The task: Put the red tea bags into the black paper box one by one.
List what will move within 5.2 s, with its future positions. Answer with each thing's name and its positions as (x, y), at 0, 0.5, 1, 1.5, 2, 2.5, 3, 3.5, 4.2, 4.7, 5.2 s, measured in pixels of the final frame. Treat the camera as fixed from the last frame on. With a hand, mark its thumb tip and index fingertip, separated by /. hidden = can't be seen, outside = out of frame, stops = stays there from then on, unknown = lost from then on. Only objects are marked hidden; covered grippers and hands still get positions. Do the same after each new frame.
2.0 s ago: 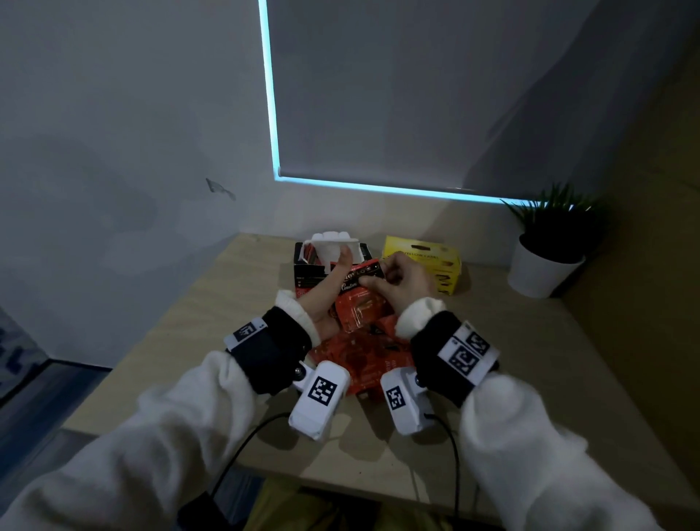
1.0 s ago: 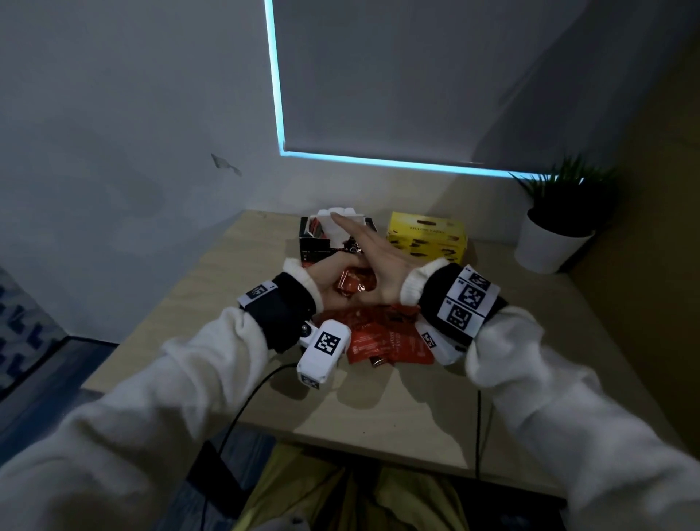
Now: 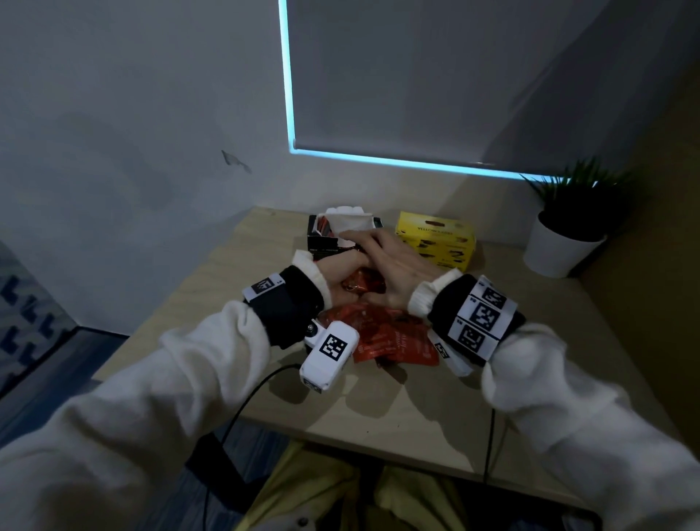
bunch of red tea bags: (364, 281) (366, 251) (360, 207) (350, 226) hidden hidden hidden hidden hidden hidden hidden
bunch of red tea bags: hidden (328, 293) (328, 293) (328, 293) (328, 293) (328, 293) (330, 292) (319, 253) (345, 296) (347, 308) (343, 299)
red tea bag: hidden (369, 328) (369, 328) (369, 328) (369, 328) (369, 328) (372, 331) (402, 286) (406, 286) (367, 266) (398, 227)
left hand: (379, 273)/(389, 270) (383, 278)/(354, 220) (317, 239)/(313, 199) (315, 239)/(318, 210) (316, 241)/(323, 211) (306, 231)/(307, 227) (325, 308)/(326, 268) (326, 260)/(337, 258) (366, 309)/(375, 292) (364, 269)/(397, 319) (350, 274)/(378, 278)
right hand: (359, 298)/(342, 231) (376, 253)/(366, 232) (378, 197)/(364, 194) (358, 216)/(348, 212) (329, 237)/(332, 232) (369, 278)/(385, 276) (375, 346)/(394, 316) (408, 299)/(410, 276) (401, 299)/(420, 278) (375, 279)/(367, 246) (400, 245)/(410, 219)

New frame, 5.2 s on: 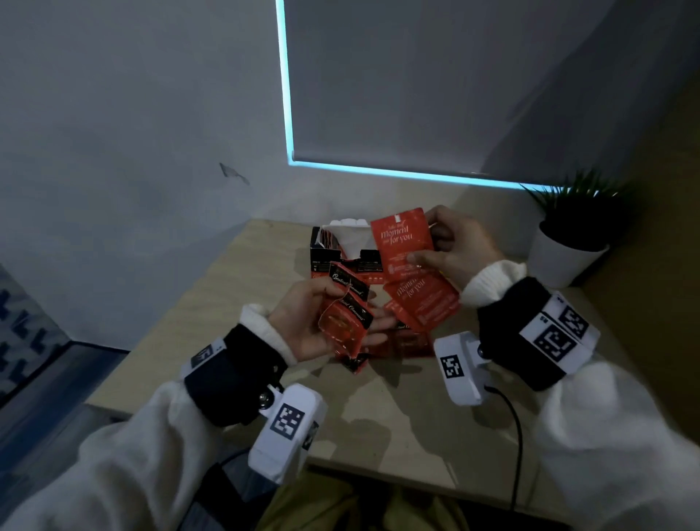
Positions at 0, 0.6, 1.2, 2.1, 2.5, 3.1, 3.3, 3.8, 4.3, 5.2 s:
bunch of red tea bags: (346, 315) (353, 294) (356, 304) (358, 292) (357, 245) (360, 239) hidden hidden hidden hidden
red tea bag: (402, 242) (375, 219) hidden hidden hidden hidden hidden hidden hidden hidden
bunch of red tea bags: (400, 337) (400, 337) (400, 337) (400, 337) (400, 337) (400, 337) (400, 337) (400, 337) (374, 315) (371, 282)
left hand: (354, 291)/(382, 294) (370, 278)/(388, 264) (363, 261)/(381, 265) (373, 309)/(387, 305) (374, 267)/(366, 248) (328, 252)/(321, 223) (326, 258)/(324, 215) (327, 257)/(323, 212) (360, 301)/(353, 280) (370, 290)/(368, 263)
right hand: (405, 260)/(415, 235) (380, 230)/(393, 226) (341, 320)/(358, 266) (345, 327)/(335, 250) (370, 240)/(356, 231) (375, 234)/(360, 223) (355, 241)/(346, 237) (347, 247)/(330, 232) (410, 360)/(392, 294) (457, 282)/(454, 262)

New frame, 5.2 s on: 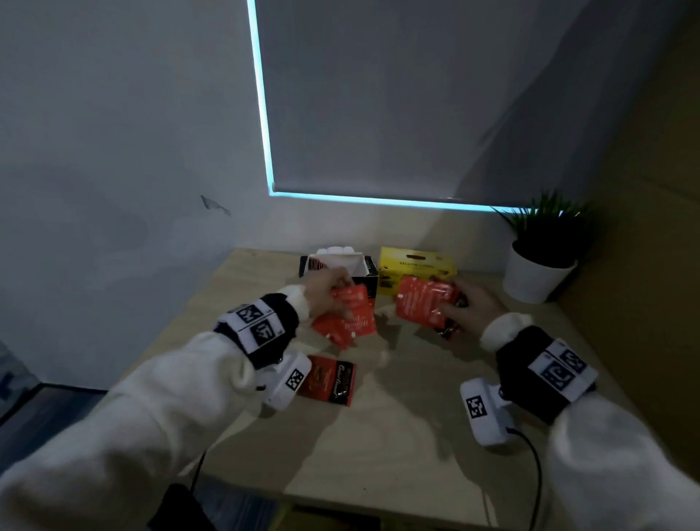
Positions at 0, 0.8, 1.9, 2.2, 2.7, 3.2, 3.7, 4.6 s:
bunch of red tea bags: (348, 314) (359, 310) (334, 307) (342, 308) (354, 334) (344, 314) (340, 321) (353, 253)
left hand: (353, 317)/(350, 290) (354, 302)/(357, 303) (331, 261)/(362, 283) (337, 290)/(351, 292) (362, 313)/(381, 323) (365, 319)/(369, 308) (360, 333)/(364, 321) (314, 285)/(298, 237)
right hand: (437, 305)/(433, 285) (404, 316)/(388, 310) (349, 332)/(340, 303) (365, 281)/(367, 269) (351, 321)/(344, 289) (340, 349)/(319, 262) (334, 357)/(323, 269) (373, 243)/(361, 241)

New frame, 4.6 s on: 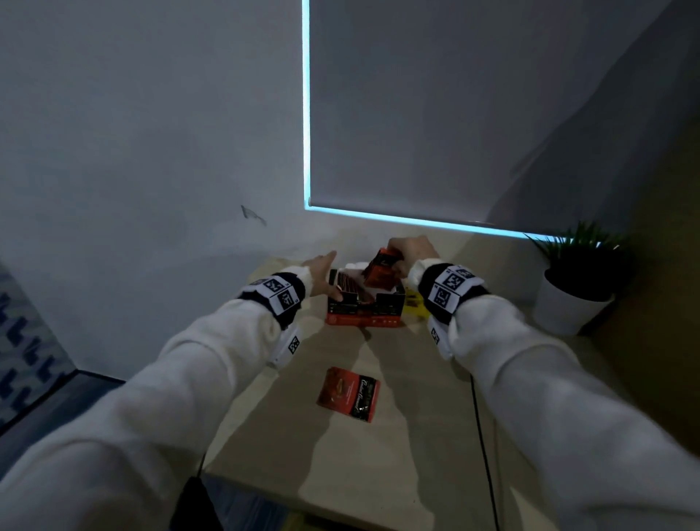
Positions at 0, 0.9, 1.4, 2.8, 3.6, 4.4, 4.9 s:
black and red paper box: (365, 300) (365, 300) (365, 300) (365, 300) (362, 293) (372, 327) (374, 333)
red tea bag with black band: (349, 394) (349, 394) (349, 394) (380, 283) hidden hidden hidden
left hand: (343, 298)/(331, 250) (342, 299)/(329, 250) (341, 298)/(330, 251) (340, 300)/(331, 252) (341, 299)/(337, 259) (341, 326)/(345, 311) (351, 297)/(351, 303)
right hand: (403, 262)/(392, 258) (352, 285)/(356, 287) (351, 325)/(352, 314) (382, 286)/(381, 279) (410, 263)/(402, 263) (424, 256)/(409, 262) (403, 316)/(398, 302)

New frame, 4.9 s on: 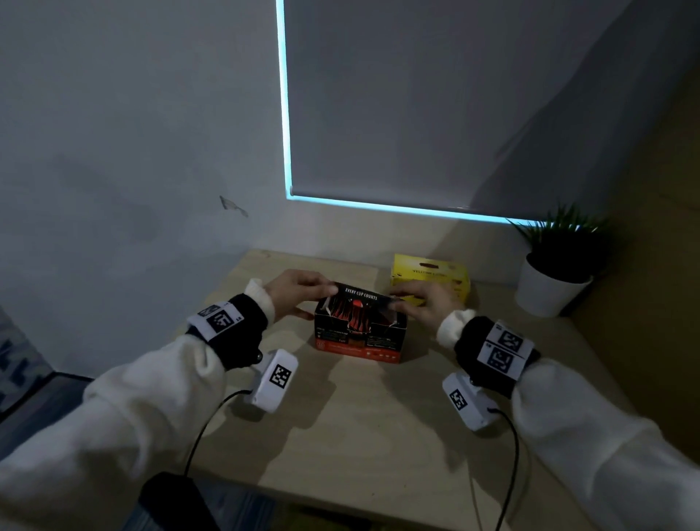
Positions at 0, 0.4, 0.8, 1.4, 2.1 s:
black and red paper box: (360, 324) (362, 330) (367, 333) (372, 318) (380, 283)
left hand: (336, 287)/(336, 294) (340, 312)/(340, 306) (346, 303)/(346, 307) (347, 306)/(344, 286) (361, 331)/(344, 282)
right hand: (390, 304)/(384, 291) (386, 310)/(377, 297) (390, 316)/(383, 300) (388, 310)/(382, 298) (433, 283)/(431, 264)

